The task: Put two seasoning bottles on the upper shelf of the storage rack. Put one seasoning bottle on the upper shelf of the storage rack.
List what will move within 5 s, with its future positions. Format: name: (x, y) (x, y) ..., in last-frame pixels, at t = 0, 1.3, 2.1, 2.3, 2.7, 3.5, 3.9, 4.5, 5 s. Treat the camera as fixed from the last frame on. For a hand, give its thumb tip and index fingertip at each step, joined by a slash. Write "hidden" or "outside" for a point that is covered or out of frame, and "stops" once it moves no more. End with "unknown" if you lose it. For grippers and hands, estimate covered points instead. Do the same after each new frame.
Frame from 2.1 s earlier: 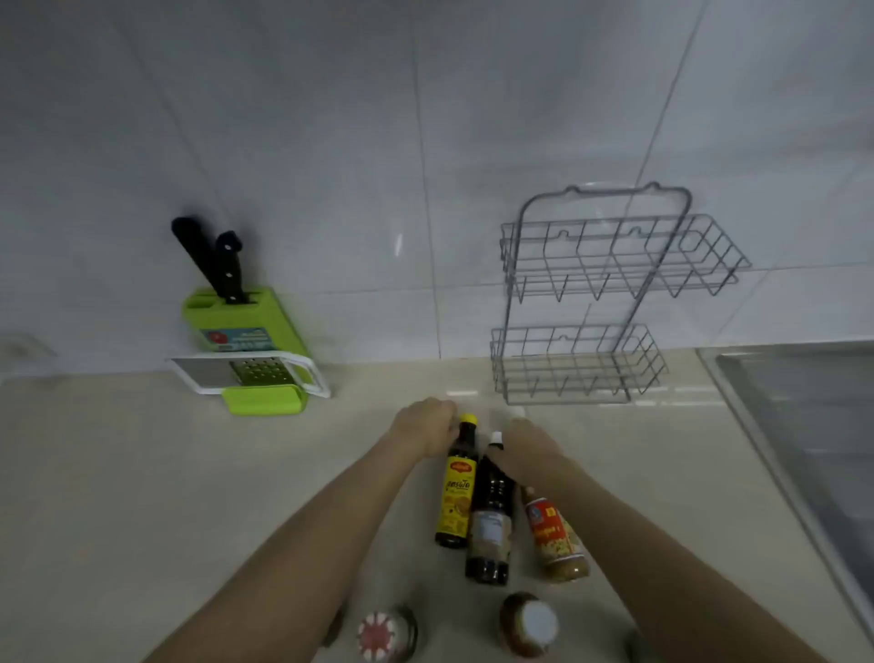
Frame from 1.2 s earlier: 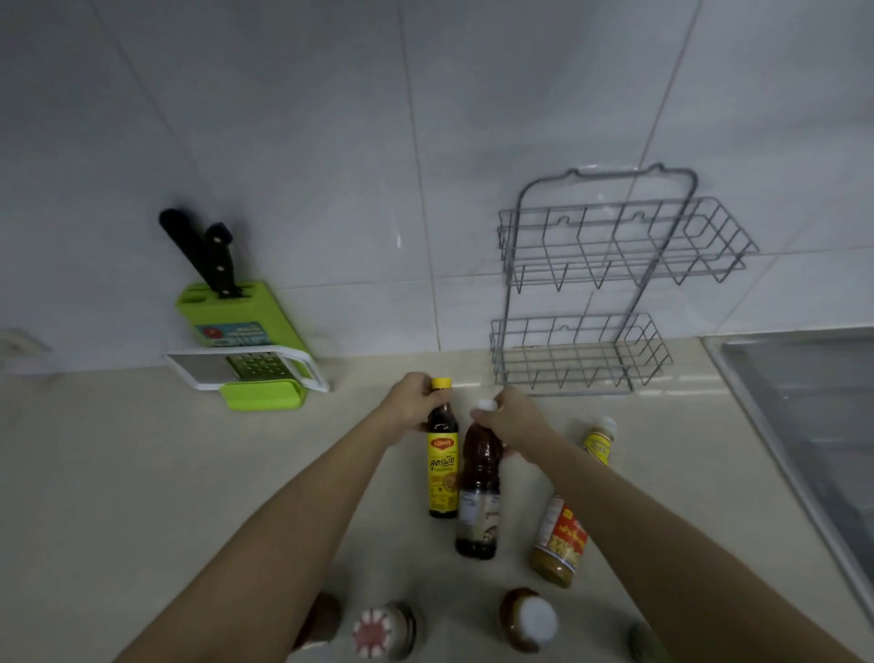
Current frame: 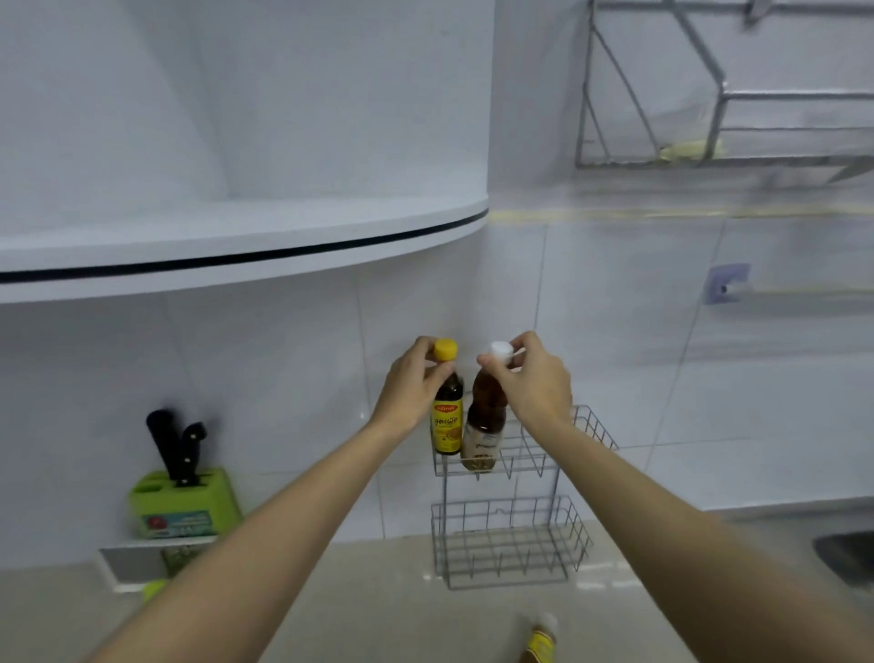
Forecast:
yellow-capped Maggi sauce bottle: (447, 402) (455, 428) stops
tall tan soybean paste bottle: (537, 652) (537, 652) outside outside outside (615, 440) (560, 388) (532, 412) (531, 417)
left hand: (450, 361)/(444, 349) (463, 425)/(442, 388) (467, 468)/(460, 440) (466, 465)/(455, 437) (462, 470)/(449, 438) (455, 497)/(453, 445) (456, 497)/(456, 446) (457, 498)/(452, 442) (459, 505)/(447, 445)
right hand: (479, 354)/(506, 353) (514, 426)/(524, 410) (539, 648)/(557, 652) (524, 649)/(541, 652) (515, 634)/(527, 640) (627, 321)/(620, 334) (574, 312)/(583, 314) (537, 351)/(543, 348) (539, 366)/(547, 363)

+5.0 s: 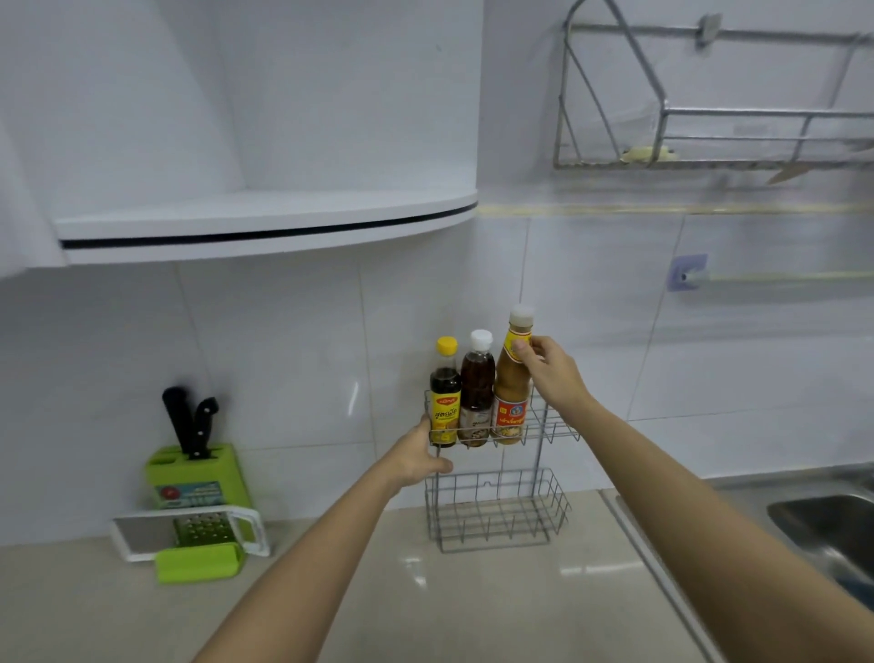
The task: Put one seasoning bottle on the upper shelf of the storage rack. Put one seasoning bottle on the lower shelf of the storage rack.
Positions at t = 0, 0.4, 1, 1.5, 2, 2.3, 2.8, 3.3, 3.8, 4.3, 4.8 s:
gold-capped ketchup bottle with dark label: hidden outside outside outside (320, 489) (404, 455) (453, 453) (455, 438) (469, 464) (453, 467) (468, 476)
left hand: (451, 467)/(440, 416) (349, 514)/(350, 493) outside outside (350, 435)/(354, 425) (445, 399)/(452, 390) (496, 397)/(499, 377) (504, 392)/(496, 369) (510, 406)/(508, 395) (491, 423)/(491, 410) (497, 415)/(498, 414)
right hand: (522, 341)/(529, 341) (476, 451)/(480, 471) outside outside/(204, 648) (337, 386)/(303, 360) (426, 351)/(427, 338) (457, 336)/(494, 344) (483, 325)/(487, 315) (469, 345)/(492, 341) (479, 374)/(471, 384) (469, 367)/(475, 390)

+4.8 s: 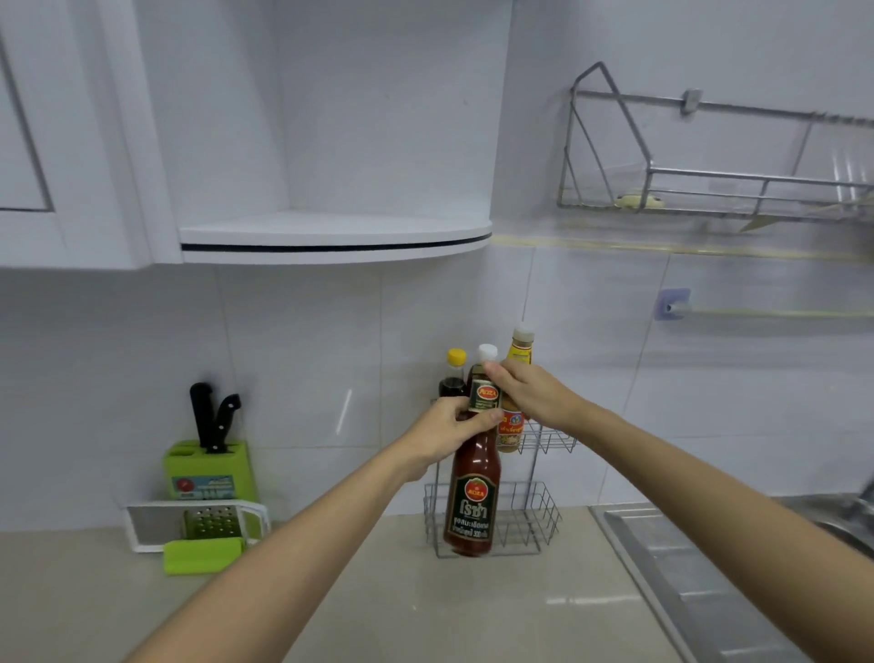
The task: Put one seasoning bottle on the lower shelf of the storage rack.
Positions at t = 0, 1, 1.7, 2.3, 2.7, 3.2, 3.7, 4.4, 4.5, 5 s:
gold-capped ketchup bottle with dark label: (475, 469) (485, 496) (445, 495) stops
dark oyster sauce bottle with red-and-white cap: outside outside outside outside outside outside (448, 519) (486, 503) (491, 494) (484, 495)
left hand: (504, 415)/(504, 415) (433, 530)/(426, 527) (438, 534)/(437, 529) (369, 559)/(373, 550) outside outside (463, 504)/(468, 473) (495, 489)/(502, 462) (498, 486)/(503, 457) (491, 472)/(500, 452)
right hand: (481, 372)/(484, 394) (507, 481)/(508, 478) (443, 472)/(444, 465) (449, 497)/(450, 488) outside (349, 642)/(351, 618) (450, 428)/(455, 421) (470, 411)/(508, 417) (461, 403)/(505, 415) (466, 401)/(491, 400)

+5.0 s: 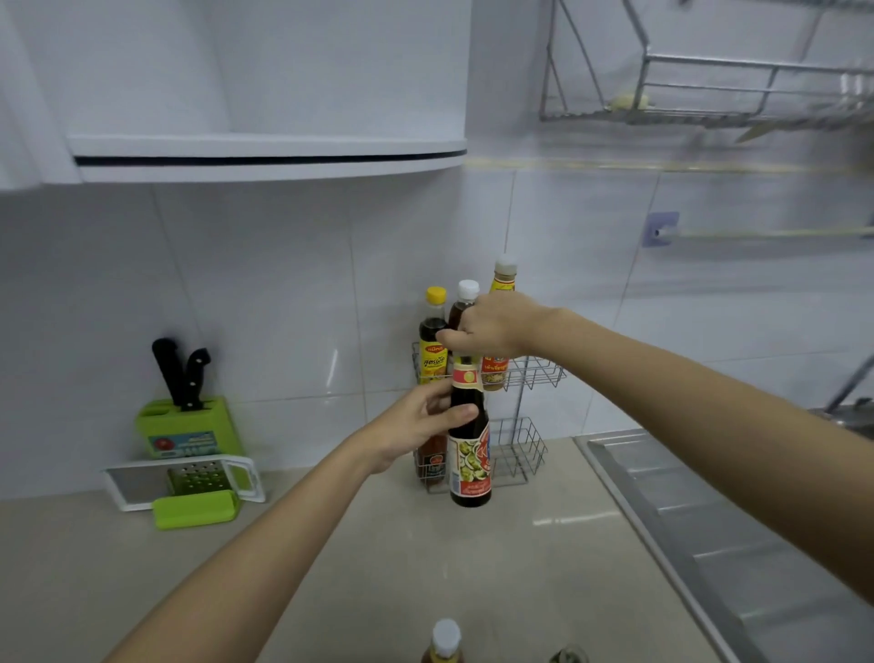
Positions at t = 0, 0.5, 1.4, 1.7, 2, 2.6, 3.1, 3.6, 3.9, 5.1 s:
dark oyster sauce bottle with red-and-white cap: (468, 431) (467, 450) (501, 431) (467, 429) stops
chili sauce bottle with yellow label and white cap: (444, 647) (444, 647) (444, 647) (444, 647) (444, 647) (444, 647) outside (463, 569) (479, 489) (469, 471)
left hand: (475, 408)/(485, 388) (471, 424)/(477, 412) (429, 473)/(421, 464) (435, 471)/(433, 461) (425, 471)/(422, 464) (413, 525)/(412, 515) outside/(447, 639) (469, 555)/(470, 520) (479, 475)/(482, 453) (469, 438)/(479, 438)
right hand: (447, 338)/(473, 336) (453, 372)/(455, 392) (531, 413)/(532, 421) (477, 402)/(481, 409) (459, 410)/(466, 411) (473, 453)/(482, 445) (461, 602)/(458, 580) (457, 490)/(447, 473) (444, 403)/(462, 400) (459, 382)/(469, 397)

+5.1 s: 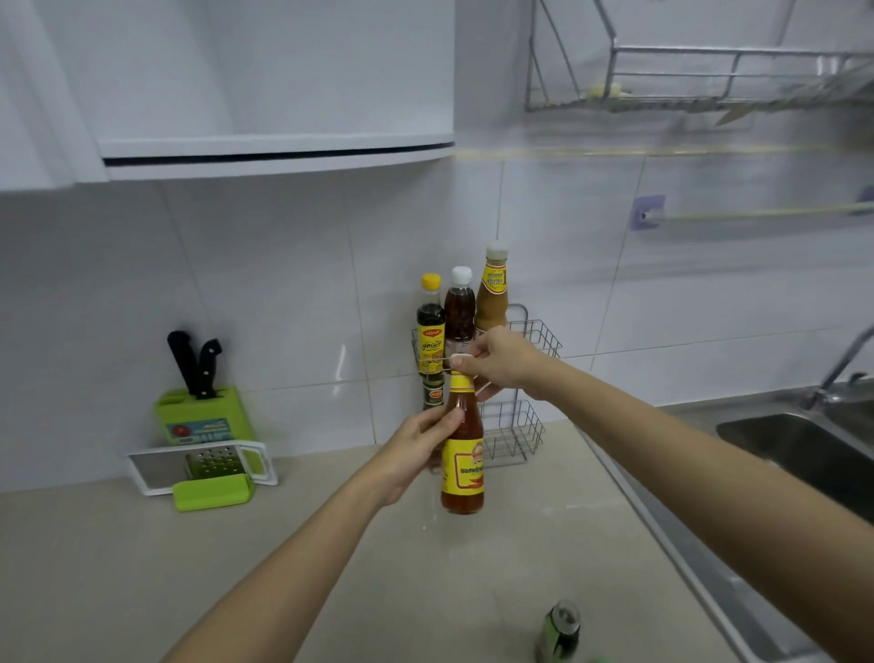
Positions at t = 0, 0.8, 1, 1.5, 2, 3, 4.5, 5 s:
chili sauce bottle with yellow label and white cap: (463, 440) (463, 412) (464, 428) (527, 400) (485, 381) (491, 429) stops
small dark bottle with green label: (559, 634) (559, 634) (559, 634) (559, 634) (559, 634) (559, 634) (491, 412) (502, 422)
green bottle cap: outside outside outside outside outside outside (494, 354) (511, 362)
left hand: (462, 411)/(473, 412) (457, 386)/(479, 401) (463, 405)/(480, 422) (413, 444)/(408, 457) (420, 417)/(428, 432) (481, 570)/(495, 545) (514, 407)/(501, 377) (527, 418)/(506, 381)
right hand: (452, 360)/(462, 374) (465, 351)/(465, 367) (478, 386)/(479, 389) (558, 396)/(561, 407) (501, 395)/(504, 396) (567, 520)/(579, 530) (506, 354)/(487, 341) (494, 367)/(513, 355)

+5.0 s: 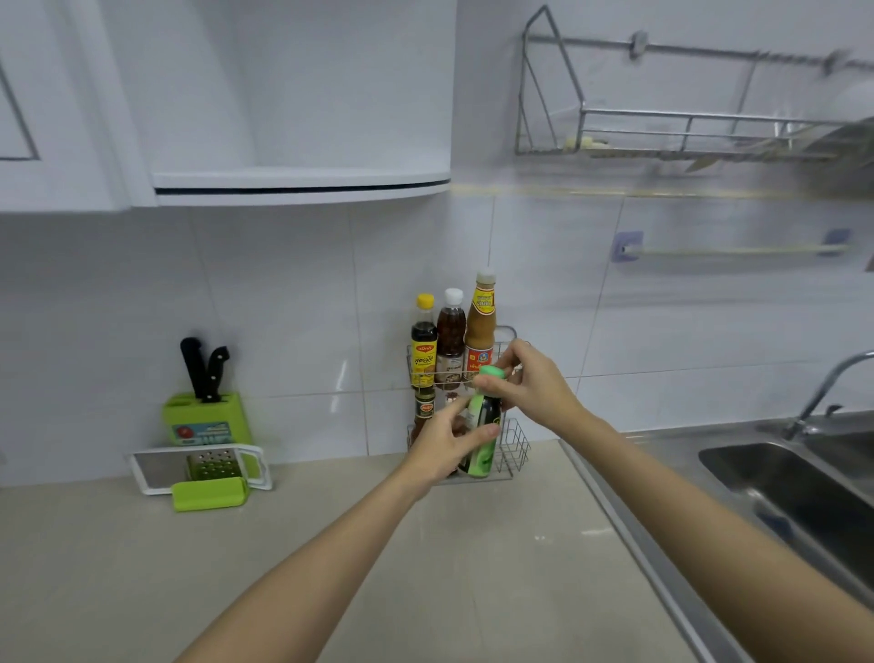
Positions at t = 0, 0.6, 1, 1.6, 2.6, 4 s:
small dark bottle with green label: (482, 429) (477, 425) (467, 411) (447, 414) (477, 427) (517, 463)
green bottle cap: (492, 375) (483, 370) (471, 359) (455, 363) (482, 379) (549, 448)
left hand: (503, 426)/(487, 393) (498, 419)/(480, 388) (485, 407)/(480, 385) (464, 408)/(462, 389) (489, 416)/(494, 406) (426, 464)/(432, 489)
right hand: (475, 378)/(493, 368) (472, 371)/(486, 364) (482, 352)/(475, 344) (475, 353)/(471, 350) (468, 369)/(468, 370) (539, 448)/(539, 450)

